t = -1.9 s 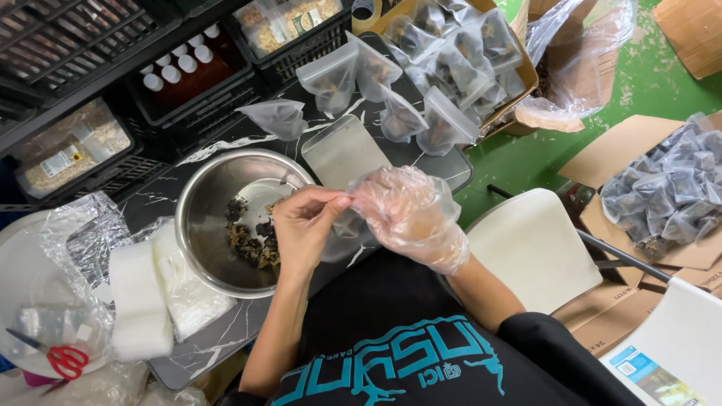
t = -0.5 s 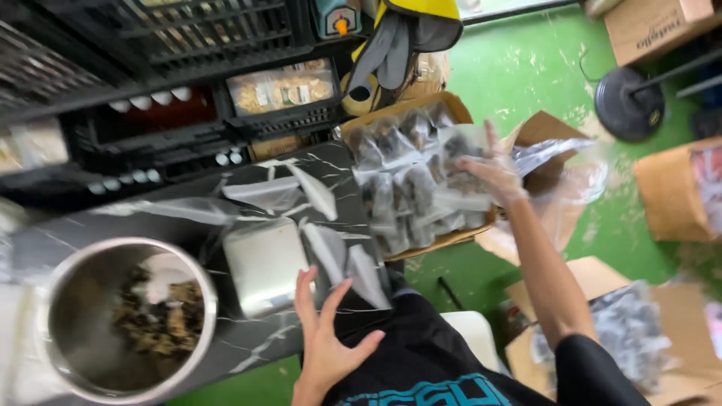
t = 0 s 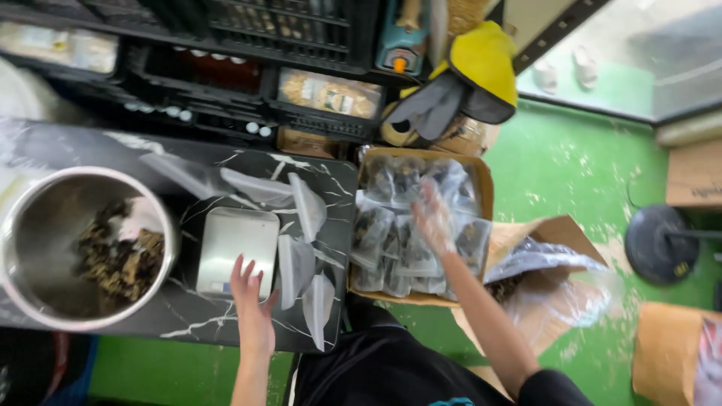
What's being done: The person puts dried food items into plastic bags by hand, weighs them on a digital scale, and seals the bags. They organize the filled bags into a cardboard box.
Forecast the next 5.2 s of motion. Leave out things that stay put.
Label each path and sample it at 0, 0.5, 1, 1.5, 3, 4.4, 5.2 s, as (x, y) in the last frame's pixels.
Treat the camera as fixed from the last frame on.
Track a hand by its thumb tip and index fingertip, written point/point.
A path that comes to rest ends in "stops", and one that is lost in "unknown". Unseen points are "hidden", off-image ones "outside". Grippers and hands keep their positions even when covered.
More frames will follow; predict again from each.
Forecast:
filled translucent zip bag: (259, 188) (259, 188) (259, 188) (259, 188) (259, 188) (309, 177) (387, 171)
filled translucent zip bag: (308, 206) (308, 206) (308, 206) (308, 206) (308, 206) (418, 209) (428, 175)
filled translucent zip bag: (294, 268) (302, 262) (392, 258) (421, 181) hidden hidden hidden
filled translucent zip bag: (319, 308) (321, 304) (411, 294) (484, 187) hidden hidden hidden
left hand: (258, 279)/(243, 258) (285, 255)/(302, 248) (408, 278)/(388, 267) (426, 200)/(430, 179) (308, 257)/(306, 249) (331, 172)/(290, 150) (402, 187)/(391, 167)
right hand: (417, 202)/(428, 182) (334, 295)/(334, 260) (419, 273)/(397, 268) (456, 211)/(464, 186) (352, 184)/(360, 175) (404, 214)/(434, 186) (414, 188)/(422, 166)

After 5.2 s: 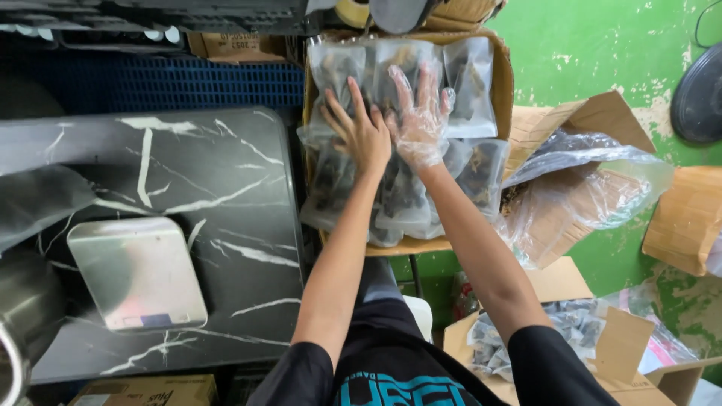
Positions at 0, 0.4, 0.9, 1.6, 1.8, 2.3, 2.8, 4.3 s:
filled translucent zip bag: (41, 203) (41, 203) (41, 203) (470, 248) (451, 237) (439, 233) hidden outside
steel bowl of dried food: (23, 327) (23, 327) (23, 327) (23, 327) (23, 327) (23, 327) (23, 327) outside
left hand: (371, 104)/(349, 77) (367, 103)/(342, 76) outside (380, 189)/(370, 149) (337, 182)/(309, 166) (360, 210)/(328, 186) (304, 386)/(303, 342) outside
right hand: (388, 104)/(396, 67) (390, 125)/(388, 79) (385, 165)/(410, 116) (436, 246)/(500, 204) (425, 231)/(475, 201) (421, 223)/(460, 196) (370, 260)/(393, 239) outside

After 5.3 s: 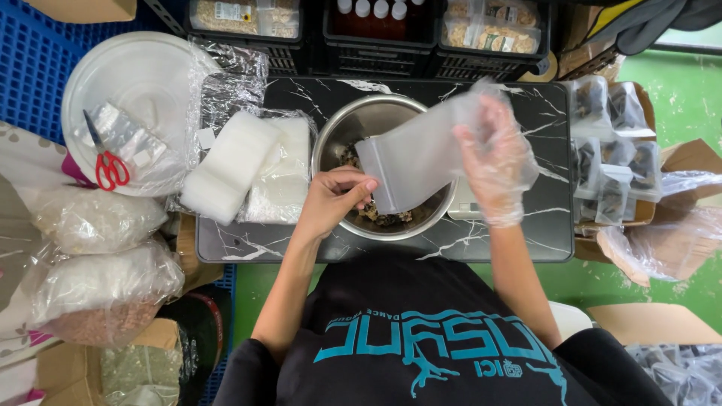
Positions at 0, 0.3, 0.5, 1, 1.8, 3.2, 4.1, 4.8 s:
translucent zip pouch: (420, 153) (376, 174) (394, 177) (542, 213) (561, 226) (507, 188) (421, 128) (412, 143)
left hand: (376, 185)/(378, 181) (412, 197)/(405, 192) (434, 210)/(424, 204) (557, 258)/(544, 256) (540, 267)/(517, 265) (528, 237)/(503, 246) (436, 168)/(431, 162) (363, 116)/(365, 115)
right hand: (451, 127)/(474, 115) (383, 218)/(387, 173) (408, 215)/(403, 182) (555, 263)/(559, 241) (540, 269)/(534, 284) (516, 232)/(528, 216) (435, 182)/(437, 172) (416, 170)/(435, 153)

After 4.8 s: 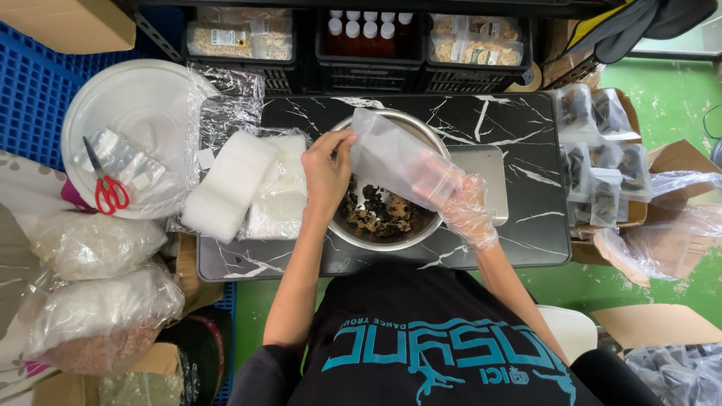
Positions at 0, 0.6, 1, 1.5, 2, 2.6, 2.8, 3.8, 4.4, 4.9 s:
translucent zip pouch: (403, 159) (564, 217) (631, 315) (627, 327) (588, 293) (454, 160) (366, 174) (375, 184) (324, 172) (337, 175)
left hand: (354, 135)/(356, 134) (517, 169)/(524, 164) (578, 256)/(579, 256) (570, 253)/(561, 259) (533, 239)/(527, 245) (425, 188)/(420, 151) (420, 196)/(411, 166) (394, 204)/(363, 149) (345, 178)/(295, 136) (363, 184)/(320, 139)
right hand: (408, 185)/(425, 167) (564, 249)/(575, 249) (625, 348)/(654, 330) (631, 368)/(644, 339) (672, 354)/(698, 353) (474, 197)/(474, 170) (395, 183)/(387, 170) (433, 168)/(442, 159) (394, 153)/(388, 146) (377, 168)/(372, 155)

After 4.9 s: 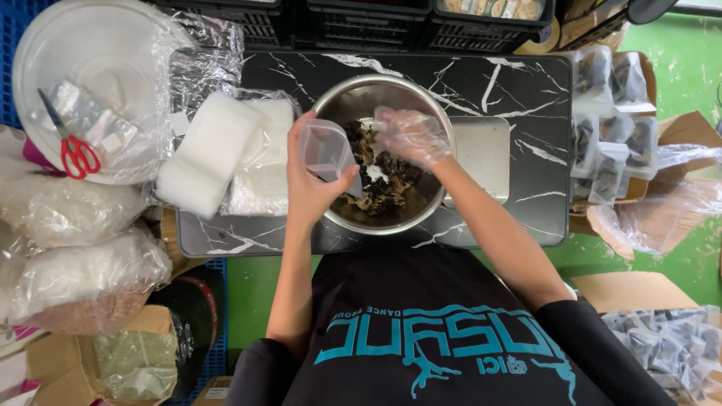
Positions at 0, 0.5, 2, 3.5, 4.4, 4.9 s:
translucent zip pouch: (329, 156) (363, 143) (380, 179) (393, 179) (353, 188) (346, 184)
clump of dried mushrooms: (381, 141) (399, 103) hidden hidden hidden hidden
left hand: (359, 167)/(310, 113) (390, 167)/(349, 106) (412, 197)/(368, 132) (410, 207)/(384, 132) (315, 190)/(351, 108) (326, 205)/(346, 105)
right hand: (374, 139)/(369, 124) (383, 116)/(389, 93) (413, 184)/(419, 155) (393, 190)/(399, 174) (383, 179)/(376, 167) (393, 153)/(397, 135)

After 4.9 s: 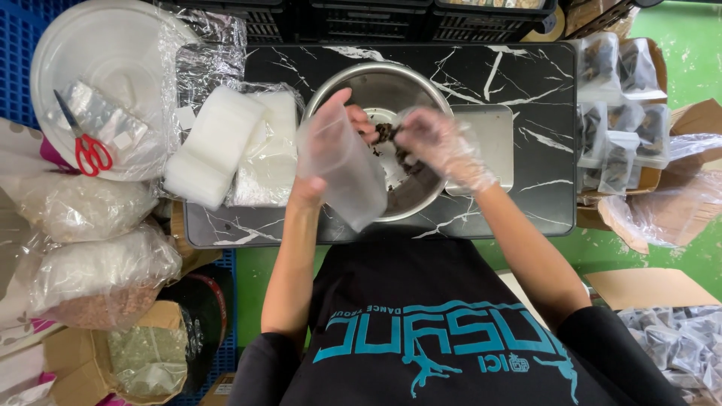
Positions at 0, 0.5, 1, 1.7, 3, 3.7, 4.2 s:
translucent zip pouch: (344, 169) (366, 152) (366, 137) (397, 102) (398, 104) (402, 100) (404, 125)
clump of dried mushrooms: (393, 135) (409, 156) hidden hidden hidden hidden hidden
left hand: (324, 190)/(342, 93) (412, 181)/(376, 103) (418, 161)/(438, 108) (407, 147)/(360, 99) (433, 112)/(424, 113) (348, 91)/(352, 87) (413, 168)/(386, 76)
right hand: (391, 140)/(395, 123) (426, 166)/(422, 133) (432, 159)/(437, 149) (436, 135)/(421, 106) (435, 146)/(426, 87) (501, 173)/(466, 109) (428, 165)/(434, 143)

